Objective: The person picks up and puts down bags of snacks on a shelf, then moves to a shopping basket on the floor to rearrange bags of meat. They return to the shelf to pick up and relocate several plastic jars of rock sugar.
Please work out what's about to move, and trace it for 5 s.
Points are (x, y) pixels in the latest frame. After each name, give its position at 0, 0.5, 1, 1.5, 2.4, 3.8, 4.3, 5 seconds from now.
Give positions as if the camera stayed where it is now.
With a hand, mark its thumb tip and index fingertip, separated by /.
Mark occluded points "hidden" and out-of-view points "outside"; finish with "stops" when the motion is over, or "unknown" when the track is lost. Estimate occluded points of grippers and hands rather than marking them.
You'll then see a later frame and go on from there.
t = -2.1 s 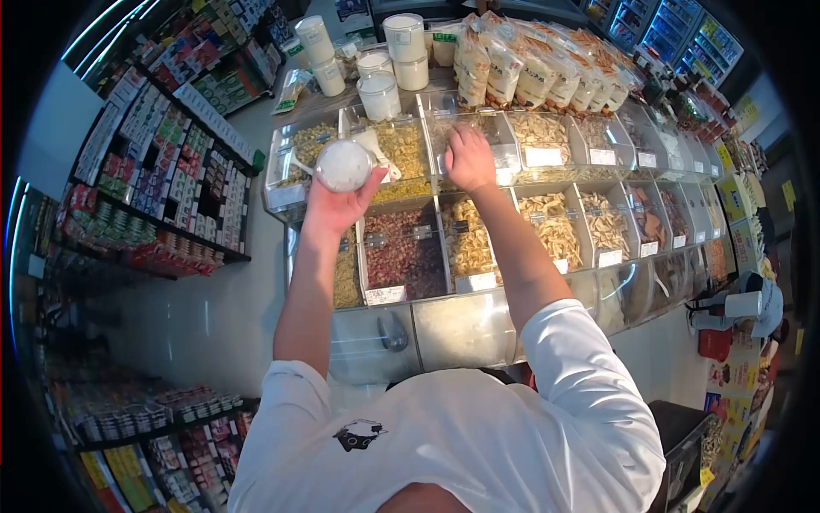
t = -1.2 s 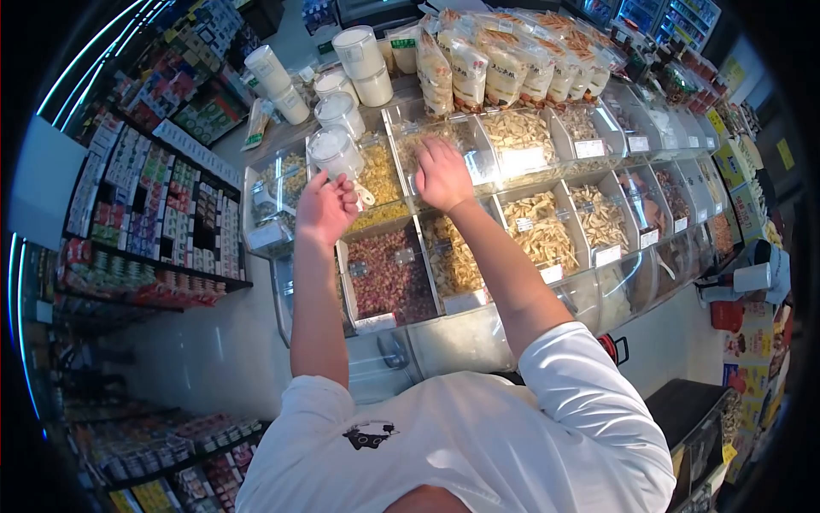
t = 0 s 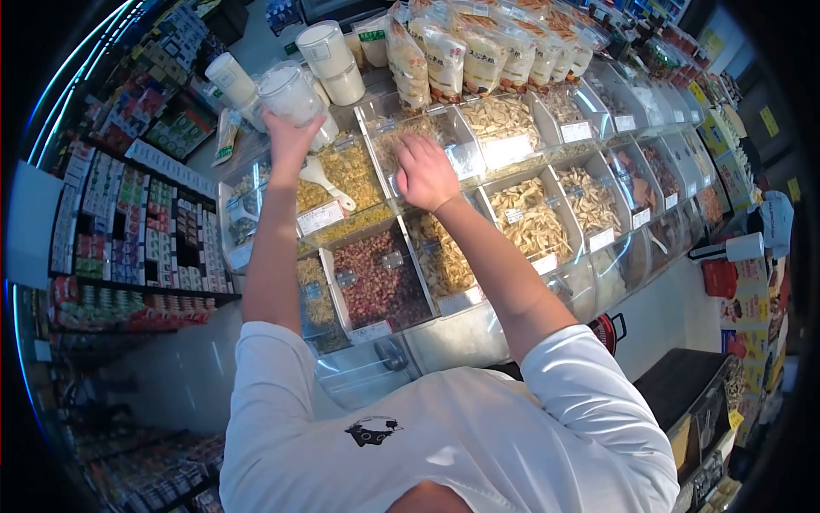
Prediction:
left hand: (317, 110)/(272, 103) (325, 126)/(287, 115) (376, 375)/(380, 369) (385, 426)/(381, 420) (401, 403)/(397, 406) (524, 386)/(520, 388) (560, 399)/(556, 398) (567, 422)/(548, 420)
right hand: (402, 168)/(398, 144) (402, 168)/(397, 145) (401, 170)/(397, 148) (425, 220)/(425, 191) (529, 441)/(531, 440) (604, 438)/(602, 436) (633, 416)/(630, 415) (604, 400)/(602, 398)

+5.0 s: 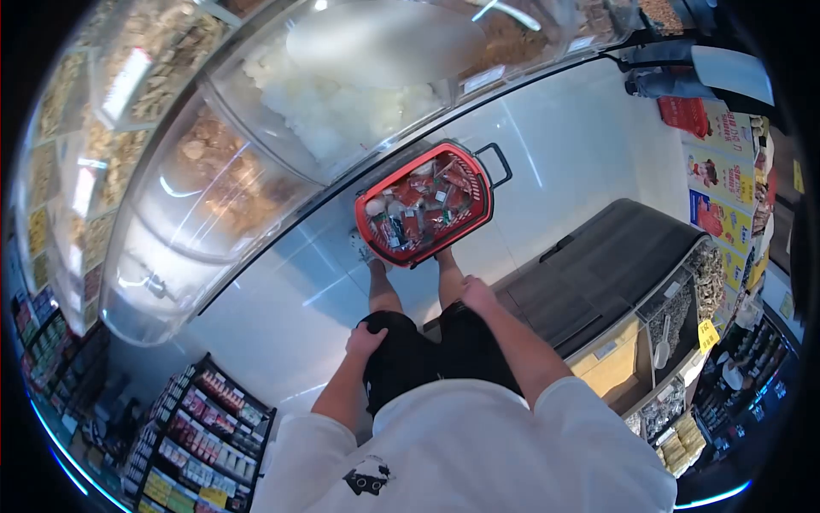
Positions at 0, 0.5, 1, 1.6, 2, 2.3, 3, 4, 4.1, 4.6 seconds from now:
clear bag of dark dried food: (396, 232) (396, 232) (399, 228) (425, 211) (441, 188) (424, 192) (424, 192) (424, 192) (424, 192) hidden
clear bag of red dried food: hidden hidden hidden (406, 230) (406, 230) (411, 232) (454, 191) (440, 171) stops
left hand: (386, 332)/(364, 324) (376, 315)/(356, 308) (377, 316)/(359, 308) (384, 314)/(369, 310) (384, 313)/(369, 308) (383, 312)/(369, 307) (381, 312)/(368, 308) stops
right hand: (467, 290)/(466, 283) (382, 238)/(401, 211) (385, 238)/(402, 209) (417, 221)/(435, 200) (436, 203)/(448, 185) (402, 235)/(399, 228) (441, 202)/(454, 191) (395, 239)/(405, 216) (396, 250)/(404, 224) (388, 233)/(401, 225)

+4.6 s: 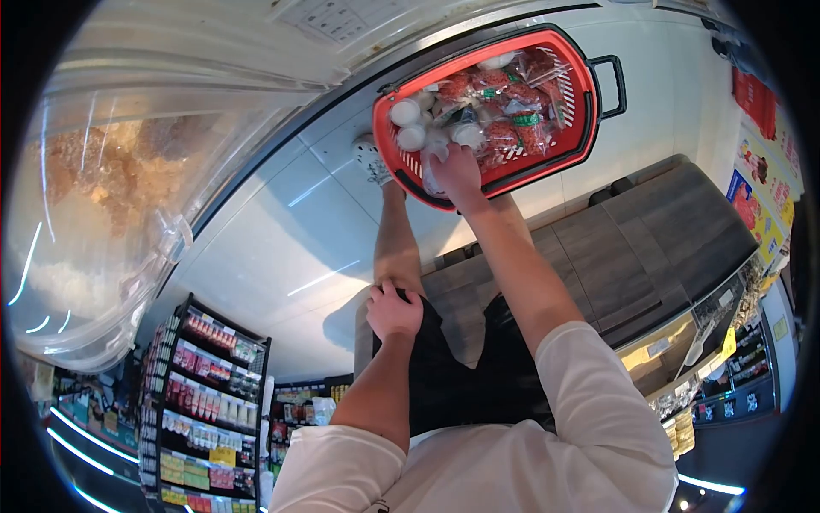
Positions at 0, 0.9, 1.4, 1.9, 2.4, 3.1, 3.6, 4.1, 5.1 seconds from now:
clear rock sugar jar: hidden hidden (460, 173) (594, 317) outside hidden hidden hidden hidden
clear rock sugar jar: (437, 169) (462, 191) (476, 204) (598, 347) outside hidden hidden hidden hidden
left hand: (407, 294)/(386, 282) (404, 292)/(384, 282) (399, 287)/(380, 277) (318, 393)/(307, 371) unknown
right hand: (429, 159)/(449, 144) (425, 153)/(450, 139) (457, 173)/(461, 176) (614, 309)/(589, 313) outside unknown

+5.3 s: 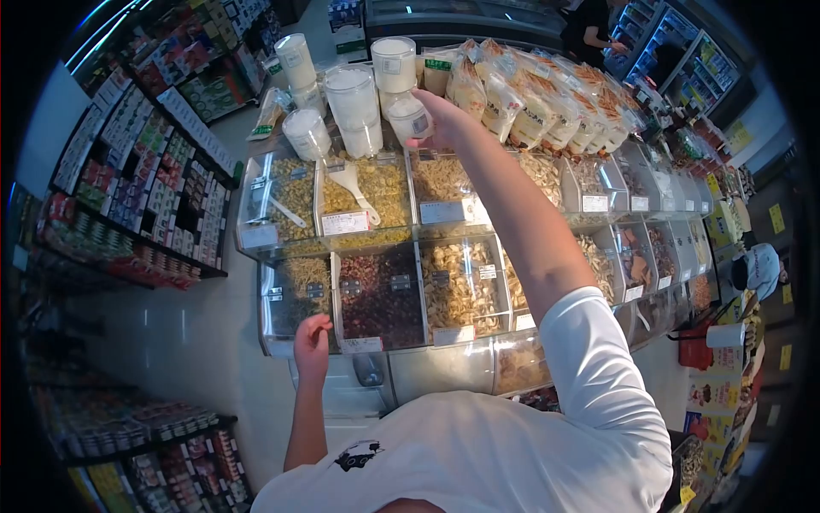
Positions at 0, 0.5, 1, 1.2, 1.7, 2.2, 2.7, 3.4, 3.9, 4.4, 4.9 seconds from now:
left hand: (326, 331)/(324, 317) (366, 401)/(368, 391) (387, 409)/(392, 400) (421, 396)/(430, 389) (469, 422)/(477, 416) (433, 471)/(431, 460) (466, 434)/(465, 429) (512, 455)/(504, 443) (508, 469)/(498, 450) (508, 465)/(500, 446) (507, 461)/(501, 442)
right hand: (413, 95)/(405, 107) (416, 116)/(415, 126) (518, 410)/(517, 405) (511, 485)/(511, 486) (493, 494)/(492, 495) (547, 499)/(544, 499) (559, 475)/(558, 471) (547, 451)/(549, 444) (526, 418)/(533, 408) (525, 417)/(532, 412) (528, 421)/(539, 419)

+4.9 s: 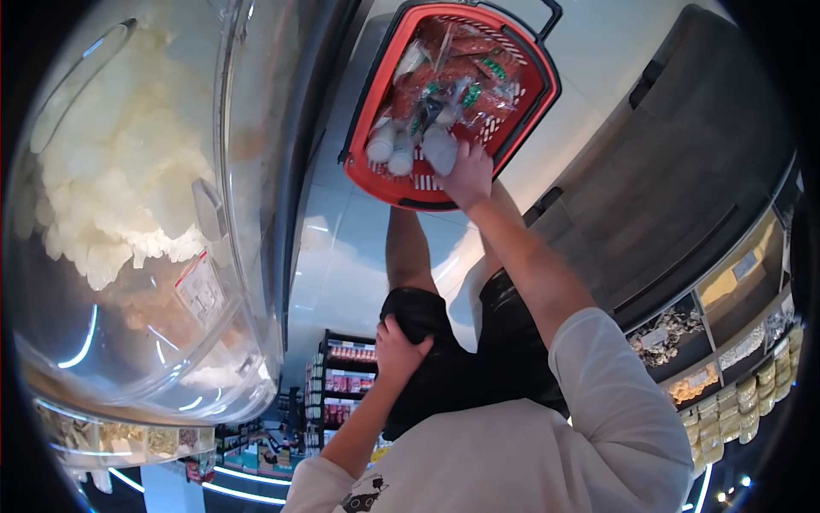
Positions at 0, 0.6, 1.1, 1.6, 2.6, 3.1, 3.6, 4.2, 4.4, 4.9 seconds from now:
clear rock sugar jar: (441, 149) (398, 286) (393, 302) (376, 303) (379, 301) (389, 299) (399, 269) (441, 302) (459, 406) outside
slim white jar: (382, 144) (382, 144) (382, 144) (385, 140) (390, 154) (401, 151) (427, 181) (478, 255) (509, 377) outside
slim white jar: (402, 156) (402, 156) hidden hidden (412, 171) (420, 174) (451, 209) (470, 263) (489, 368) outside
left hand: (427, 333)/(390, 309) (378, 275)/(406, 268) (366, 299)/(400, 284) (349, 301)/(385, 285) (351, 299)/(389, 281) (364, 296)/(399, 281) (373, 266)/(402, 252) (407, 299)/(456, 278) (427, 420)/(478, 372) outside
right hand: (439, 177)/(463, 148) (405, 279)/(411, 248) (371, 167)/(392, 143) (365, 152)/(403, 144) (370, 149)/(378, 150) (391, 150)/(392, 157) (427, 187)/(435, 191) (497, 278)/(475, 256) (525, 407)/(493, 363) outside

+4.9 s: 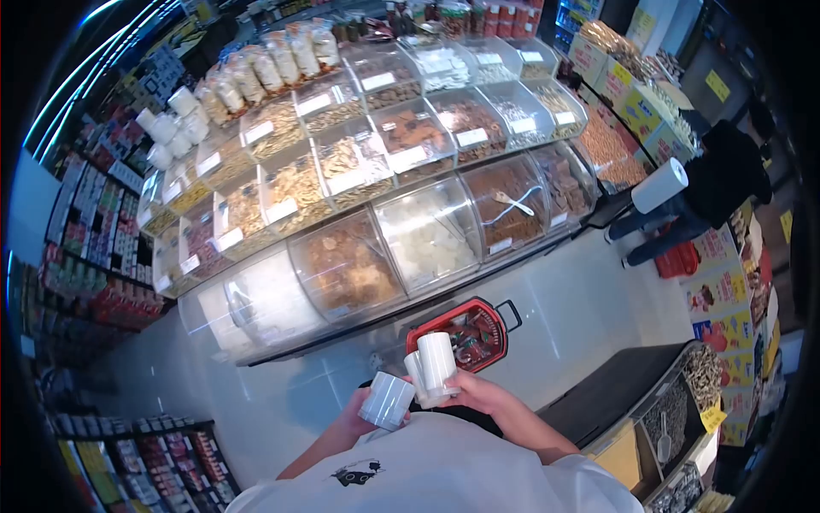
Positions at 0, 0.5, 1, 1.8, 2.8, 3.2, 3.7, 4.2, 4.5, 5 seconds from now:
clear rock sugar jar: (387, 400) (266, 398) (187, 381) (170, 302) (160, 232) (166, 237) (170, 243) (168, 226) (166, 162) (174, 113)
slim white jar: (438, 362) (313, 360) (198, 341) (190, 256) (193, 203) (199, 196) stops
slim white jar: (423, 378) (317, 373) (215, 352) (200, 281) (194, 211) stops
left hand: (365, 388)/(408, 382) (240, 387)/(290, 376) (168, 373)/(201, 357) (151, 294)/(184, 284) (147, 230)/(170, 220) (155, 234)/(175, 226) (158, 240)/(177, 232) (162, 241)/(178, 235) (181, 254)/(175, 236) (188, 263)/(180, 243)
right hand: (446, 382)/(426, 369) (299, 381)/(307, 369) (181, 356)/(202, 351) (178, 256)/(186, 265) (195, 187)/(181, 207) (203, 185)/(183, 207) (185, 225)/(196, 222) (169, 241)/(176, 206) (162, 173)/(174, 138) (165, 116)/(183, 90)

